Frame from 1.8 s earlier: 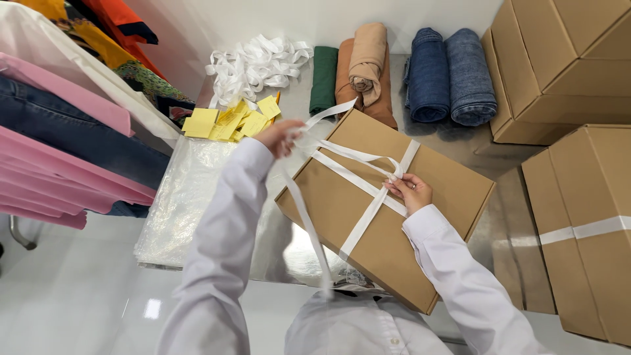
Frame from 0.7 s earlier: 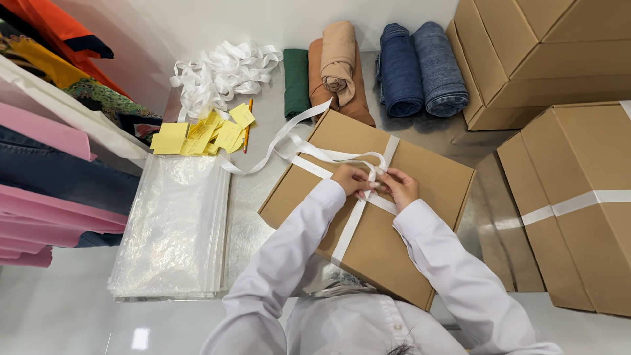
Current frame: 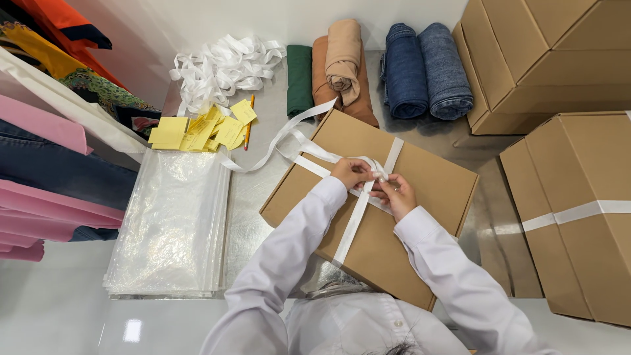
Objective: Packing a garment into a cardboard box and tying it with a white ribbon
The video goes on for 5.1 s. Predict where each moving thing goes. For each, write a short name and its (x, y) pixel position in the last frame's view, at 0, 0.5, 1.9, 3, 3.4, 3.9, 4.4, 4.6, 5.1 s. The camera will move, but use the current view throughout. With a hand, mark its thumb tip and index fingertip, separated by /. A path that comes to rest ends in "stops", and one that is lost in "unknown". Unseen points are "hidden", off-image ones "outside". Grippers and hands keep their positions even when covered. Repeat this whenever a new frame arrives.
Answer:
white ribbon: (371, 179) (373, 177) (374, 175) (380, 165) (378, 174) (374, 176) (371, 181) (372, 180) (373, 176)
left hand: (376, 176)/(372, 173) (376, 166)/(370, 168) (373, 177)/(375, 169) (422, 133)/(419, 129) (380, 161)/(373, 163) (379, 172)/(375, 169) (375, 197)/(360, 186) (381, 192)/(365, 187) (362, 168)/(361, 171)
right hand: (380, 179)/(382, 177) (383, 178)/(386, 177) (370, 191)/(378, 172) (365, 185)/(374, 172) (366, 185)/(373, 175) (370, 182)/(375, 172) stops

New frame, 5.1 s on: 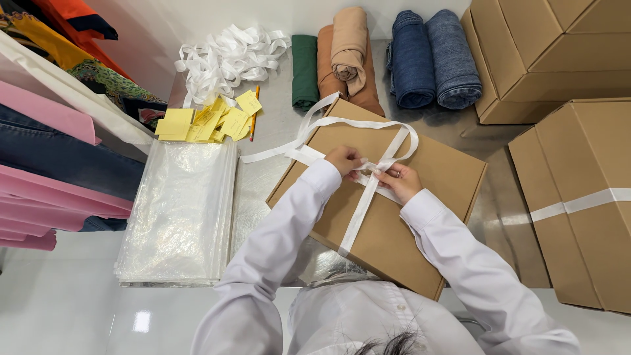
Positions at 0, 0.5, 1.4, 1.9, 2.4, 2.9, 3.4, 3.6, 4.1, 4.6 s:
left hand: (364, 161)/(363, 164) (391, 166)/(382, 157) (374, 137)/(376, 129) (384, 157)/(381, 148) (369, 166)/(363, 161) (369, 164)/(362, 165) (375, 166)/(371, 169) (380, 170)/(374, 169) (376, 162)/(375, 164) (376, 165)/(376, 165)
right hand: (373, 173)/(377, 163) (375, 174)/(379, 165) (375, 171)/(379, 165) (374, 171)/(379, 166) (374, 171)/(378, 164) (374, 173)/(376, 162) (375, 166)/(377, 160) (378, 165)/(379, 158) (376, 165)/(382, 147) (372, 164)/(379, 139)

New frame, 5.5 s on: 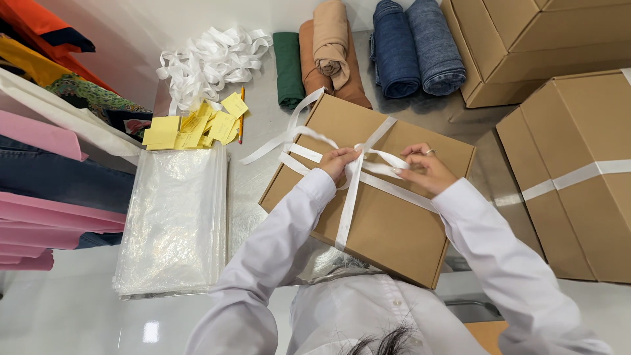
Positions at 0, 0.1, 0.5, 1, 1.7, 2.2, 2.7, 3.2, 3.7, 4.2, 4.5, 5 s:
white ribbon: (358, 159) (358, 159) (362, 162) (360, 161) (359, 164) (359, 165) (363, 168) (359, 174) (368, 185) stops
left hand: (360, 153)/(360, 152) (359, 153)/(358, 151) (357, 150)/(358, 152) (358, 149)/(360, 150) (358, 152)/(359, 153) (352, 156)/(353, 158) (361, 156)/(363, 156) (360, 168)/(355, 170) (357, 183)/(353, 179) (354, 192)/(349, 181) (340, 181)/(339, 176) (319, 159)/(314, 156)
right hand: (397, 175)/(402, 174) (412, 176)/(417, 182) (488, 183)/(474, 174) (520, 225)/(516, 216) (442, 180)/(443, 175) (562, 259)/(563, 265) (406, 162)/(400, 154) (381, 187)/(382, 187) (403, 204)/(404, 207) (409, 219)/(412, 222) (409, 218)/(411, 221) (411, 213)/(415, 216)

